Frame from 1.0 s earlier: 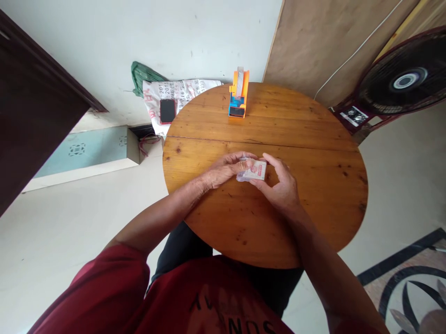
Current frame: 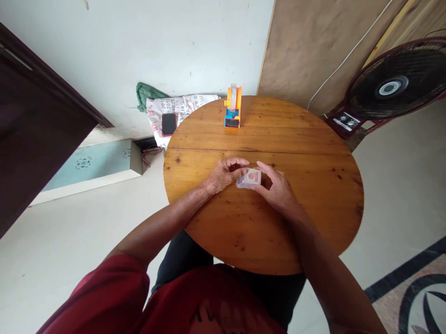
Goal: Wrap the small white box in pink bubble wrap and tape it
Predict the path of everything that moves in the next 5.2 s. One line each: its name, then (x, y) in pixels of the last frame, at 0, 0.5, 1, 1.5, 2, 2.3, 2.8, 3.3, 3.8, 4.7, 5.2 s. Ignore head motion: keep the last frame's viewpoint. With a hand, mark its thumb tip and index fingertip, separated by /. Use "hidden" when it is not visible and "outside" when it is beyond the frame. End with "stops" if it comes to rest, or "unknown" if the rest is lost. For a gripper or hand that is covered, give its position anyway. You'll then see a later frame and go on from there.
left hand: (250, 170)/(249, 166) (242, 163)/(239, 160) (248, 173)/(246, 168) (250, 178)/(253, 166) (250, 179)/(255, 177) (248, 177)/(254, 171) (248, 178)/(254, 173) (244, 173)/(248, 159) (249, 175)/(247, 172) (251, 178)/(252, 172) (245, 174)/(247, 165)
right hand: (253, 184)/(254, 163) (258, 188)/(259, 162) (256, 186)/(254, 168) (255, 185)/(252, 172) (256, 185)/(254, 173) (255, 185)/(253, 168) (255, 186)/(256, 164) (255, 188)/(257, 162) (254, 185)/(252, 170) (256, 175)/(252, 176) (256, 185)/(255, 166)

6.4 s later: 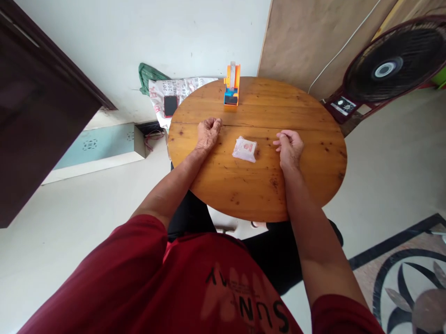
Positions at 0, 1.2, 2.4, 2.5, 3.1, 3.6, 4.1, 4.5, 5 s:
left hand: (221, 118)/(219, 130) (224, 122)/(219, 132) (244, 153)/(250, 131) (244, 154)/(251, 131) (246, 155)/(252, 134) (246, 155)/(250, 144) (246, 154)/(251, 144) (247, 154)/(251, 144) (246, 152)/(250, 139)
right hand: (281, 135)/(281, 133) (282, 135)/(280, 133) (247, 157)/(248, 133) (248, 159)/(247, 137) (253, 143)/(252, 141) (257, 140)/(255, 143) (253, 142)/(251, 146) (252, 161)/(252, 136) (251, 162)/(249, 138)

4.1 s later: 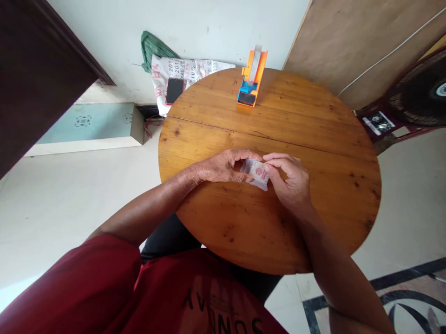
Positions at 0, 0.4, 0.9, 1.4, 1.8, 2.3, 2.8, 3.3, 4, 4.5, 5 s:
small white box with red logo: (258, 173) (259, 172) (259, 174) (257, 175) (257, 175) (260, 178) (259, 183) (249, 199) (247, 195) (251, 200) (264, 176)
pink bubble wrap sheet: (256, 173) (257, 172) (257, 174) (254, 176) (254, 176) (258, 176) (263, 176) (262, 182) (256, 172) (259, 177) (275, 159)
left hand: (254, 183)/(263, 166) (255, 183)/(263, 167) (254, 181)/(263, 160) (258, 167)/(257, 158) (259, 168)/(258, 160) (259, 183)/(263, 152) (257, 196)/(272, 151) (264, 175)/(267, 169) (265, 167)/(254, 164) (265, 162)/(261, 161) (253, 145)/(244, 144)
right hand: (266, 166)/(262, 169) (259, 187)/(266, 154) (258, 187)/(261, 157) (264, 179)/(266, 165) (269, 167)/(265, 170) (274, 166)/(270, 169) (295, 160)/(293, 163) (315, 149)/(304, 149) (278, 170)/(274, 162) (286, 160)/(280, 163) (303, 148)/(301, 149)

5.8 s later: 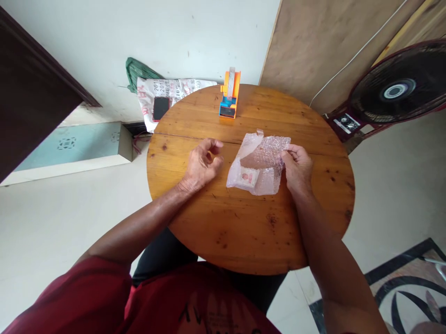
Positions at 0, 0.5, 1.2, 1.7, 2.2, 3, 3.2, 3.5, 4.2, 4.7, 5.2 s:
small white box with red logo: (247, 177) (247, 177) (247, 177) (247, 177) (247, 177) (247, 177) (247, 177) (247, 177) (249, 178) (267, 162) (270, 163)
pink bubble wrap sheet: (260, 165) (261, 163) (252, 163) (247, 172) (244, 173) (240, 177) (241, 178) stops
left hand: (223, 158)/(223, 148) (257, 171)/(252, 176) (229, 176)/(242, 161) (227, 220)/(228, 221) (242, 208)/(240, 213) (257, 218)/(274, 209) (262, 221)/(275, 209) (262, 220)/(274, 210) (262, 220)/(273, 214) (258, 218)/(273, 209) (248, 192)/(242, 183)
right hand: (283, 152)/(284, 147) (280, 153)/(281, 147) (279, 157)/(286, 145) (280, 158)/(283, 147) (280, 158)/(282, 146) (282, 159)/(284, 147) (281, 159)/(284, 147) (284, 157)/(285, 148) (249, 186)/(243, 169) (264, 170)/(268, 150) (268, 171)/(269, 154)

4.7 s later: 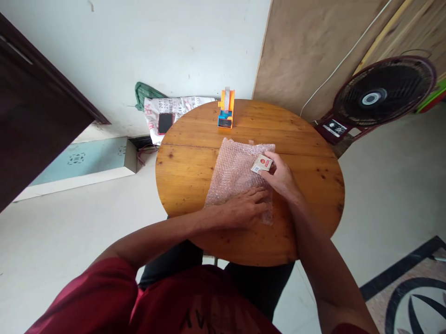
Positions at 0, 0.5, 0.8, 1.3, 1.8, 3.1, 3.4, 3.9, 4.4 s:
small white box with red logo: (262, 164) (265, 165) (269, 165) (278, 169) (279, 170) (286, 167) stops
left hand: (256, 214)/(270, 206) (247, 192)/(241, 184) (251, 188)/(250, 175) (255, 196)/(259, 173) (255, 196)/(259, 176) (230, 163)/(232, 156) (235, 167)/(240, 164) (236, 168)/(238, 165) (240, 176)/(240, 170)
right hand: (260, 171)/(262, 154) (263, 172)/(263, 157) (268, 172)/(267, 157) (278, 174)/(276, 162) (278, 178)/(280, 158) (254, 167)/(253, 155) stops

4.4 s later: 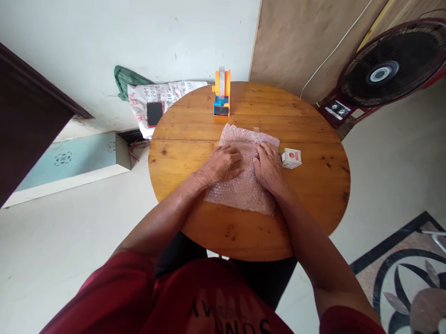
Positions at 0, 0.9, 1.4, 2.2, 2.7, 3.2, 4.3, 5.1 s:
small white box with red logo: (291, 158) (291, 158) (291, 158) (291, 158) (289, 159) (277, 159) (233, 161) (258, 162)
pink bubble wrap sheet: (245, 170) (246, 170) (246, 170) (246, 167) (239, 167) (236, 166) (244, 175) (242, 169)
left hand: (241, 170)/(241, 164) (246, 177)/(246, 161) (248, 181)/(245, 163) (247, 182)/(246, 161) (247, 183)/(248, 160) (236, 174)/(239, 165) (266, 183)/(270, 164) (234, 155)/(244, 149)
right hand: (255, 158)/(254, 146) (255, 158)/(256, 146) (256, 159)/(253, 147) (260, 157)/(256, 144) (290, 163)/(290, 145) unknown

